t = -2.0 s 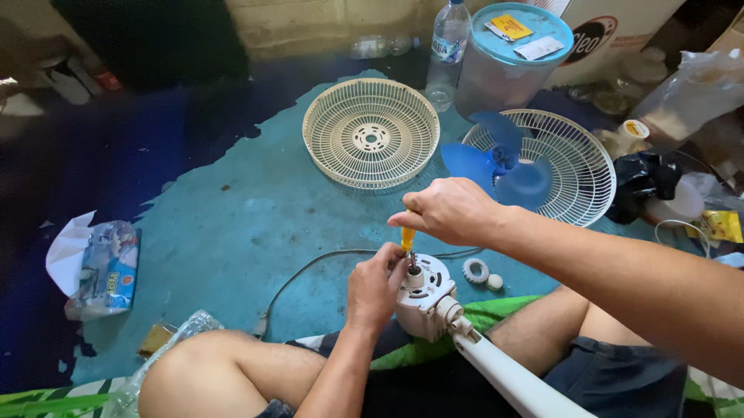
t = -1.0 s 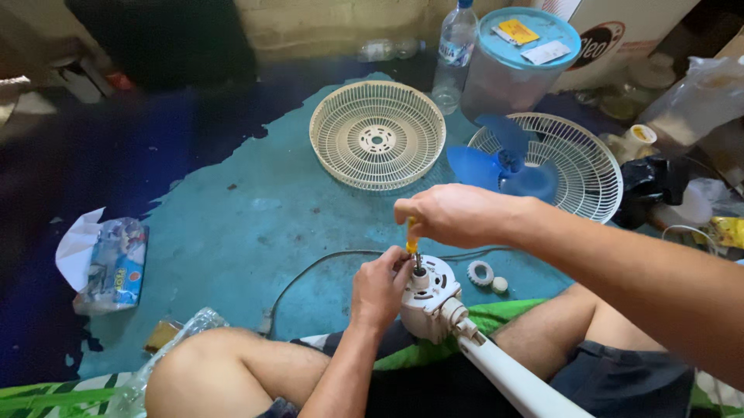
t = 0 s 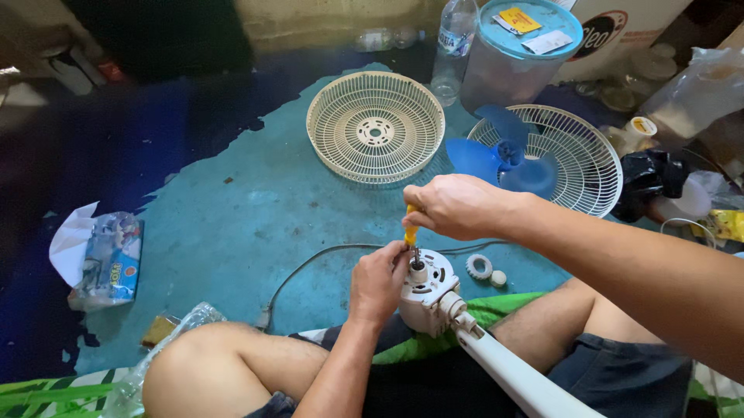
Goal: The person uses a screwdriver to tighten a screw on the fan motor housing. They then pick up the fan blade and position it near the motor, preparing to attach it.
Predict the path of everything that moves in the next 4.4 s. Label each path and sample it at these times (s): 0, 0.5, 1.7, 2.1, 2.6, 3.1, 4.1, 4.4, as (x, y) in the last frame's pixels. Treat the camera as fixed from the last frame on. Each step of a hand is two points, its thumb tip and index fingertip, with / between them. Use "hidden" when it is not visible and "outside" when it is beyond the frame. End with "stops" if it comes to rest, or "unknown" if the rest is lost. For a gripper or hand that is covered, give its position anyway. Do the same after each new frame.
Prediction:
right hand: (407, 223)/(423, 214) (398, 229)/(389, 204) (409, 222)/(392, 214) (395, 220)/(404, 211) (392, 229)/(397, 222) (433, 249)/(410, 247) (415, 251)/(430, 239) (408, 230)/(383, 206)

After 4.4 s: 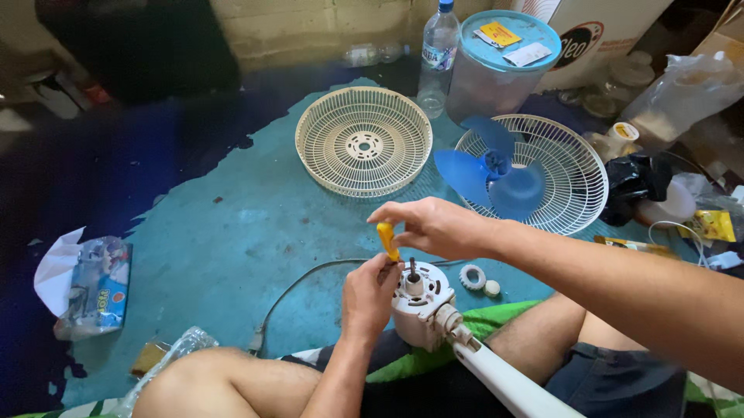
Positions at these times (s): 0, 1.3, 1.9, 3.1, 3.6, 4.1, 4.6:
right hand: (397, 245)/(372, 221) (383, 226)/(399, 213) (393, 224)/(399, 214) (393, 230)/(378, 219) (383, 231)/(405, 226) (389, 232)/(400, 221) (394, 229)/(382, 221)

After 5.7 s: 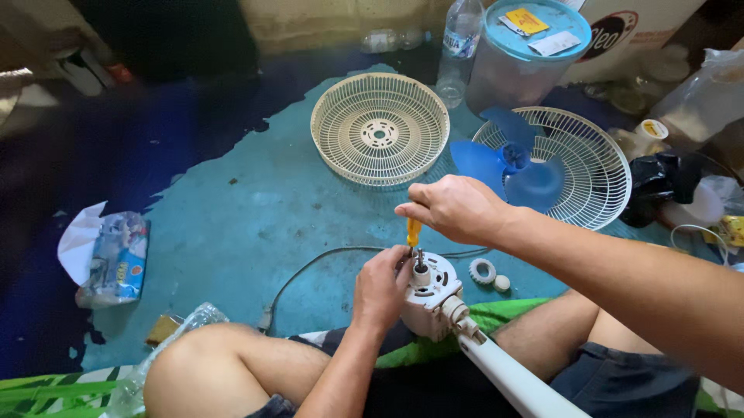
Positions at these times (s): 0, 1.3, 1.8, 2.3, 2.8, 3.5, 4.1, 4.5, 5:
left hand: (412, 262)/(409, 254) (422, 240)/(411, 239) (421, 240)/(413, 237) (420, 243)/(416, 233) (419, 244)/(416, 235) (417, 246)/(413, 233) (419, 243)/(413, 235) (419, 244)/(420, 236) (420, 246)/(414, 238)
right hand: (400, 215)/(422, 208) (408, 221)/(417, 210) (427, 232)/(412, 223) (408, 232)/(422, 215) (404, 232)/(428, 217) (403, 234)/(412, 223) (408, 235)/(418, 217) (410, 237)/(415, 218) (406, 239)/(412, 221)

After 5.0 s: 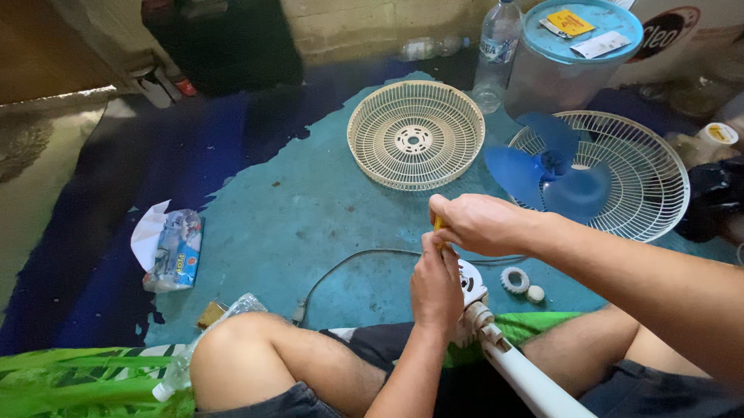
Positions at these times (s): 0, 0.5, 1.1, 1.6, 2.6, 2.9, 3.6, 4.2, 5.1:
right hand: (434, 238)/(441, 222) (439, 247)/(436, 232) (430, 240)/(434, 223) (435, 238)/(450, 220) (435, 245)/(436, 229) (437, 242)/(458, 224) (432, 247)/(445, 227) (438, 246)/(441, 230) (431, 244)/(451, 226)

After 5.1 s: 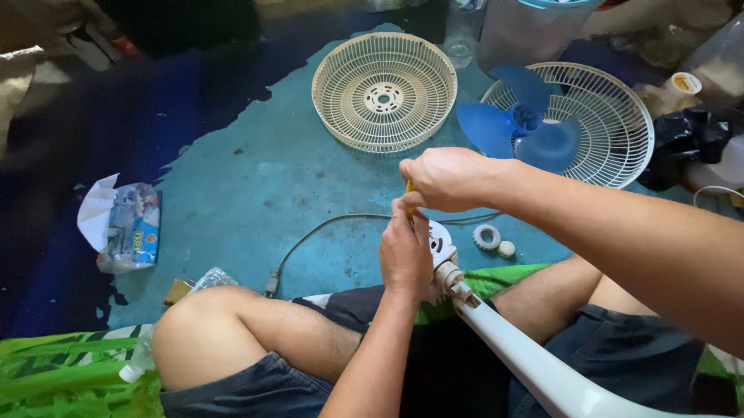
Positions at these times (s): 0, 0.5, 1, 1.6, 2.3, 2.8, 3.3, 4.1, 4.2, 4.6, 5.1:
right hand: (403, 207)/(423, 187) (408, 211)/(407, 190) (409, 209)/(403, 180) (405, 203)/(431, 181) (396, 209)/(413, 186) (396, 209)/(405, 184) (413, 206)/(411, 176) (416, 210)/(407, 182) (415, 212)/(413, 189) (408, 207)/(430, 189) (411, 211)/(412, 186)

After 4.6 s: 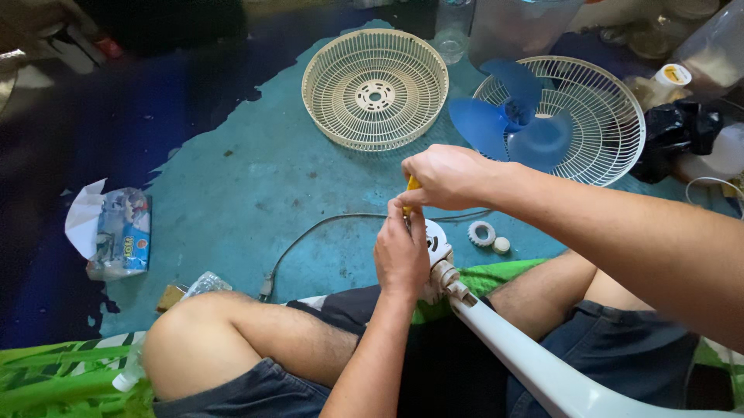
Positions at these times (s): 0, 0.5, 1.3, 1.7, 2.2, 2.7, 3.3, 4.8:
right hand: (401, 206)/(422, 187) (403, 210)/(404, 185) (399, 209)/(407, 189) (397, 206)/(413, 183) (397, 203)/(418, 183) (399, 208)/(409, 190) (401, 209)/(407, 190) (399, 212)/(416, 187)

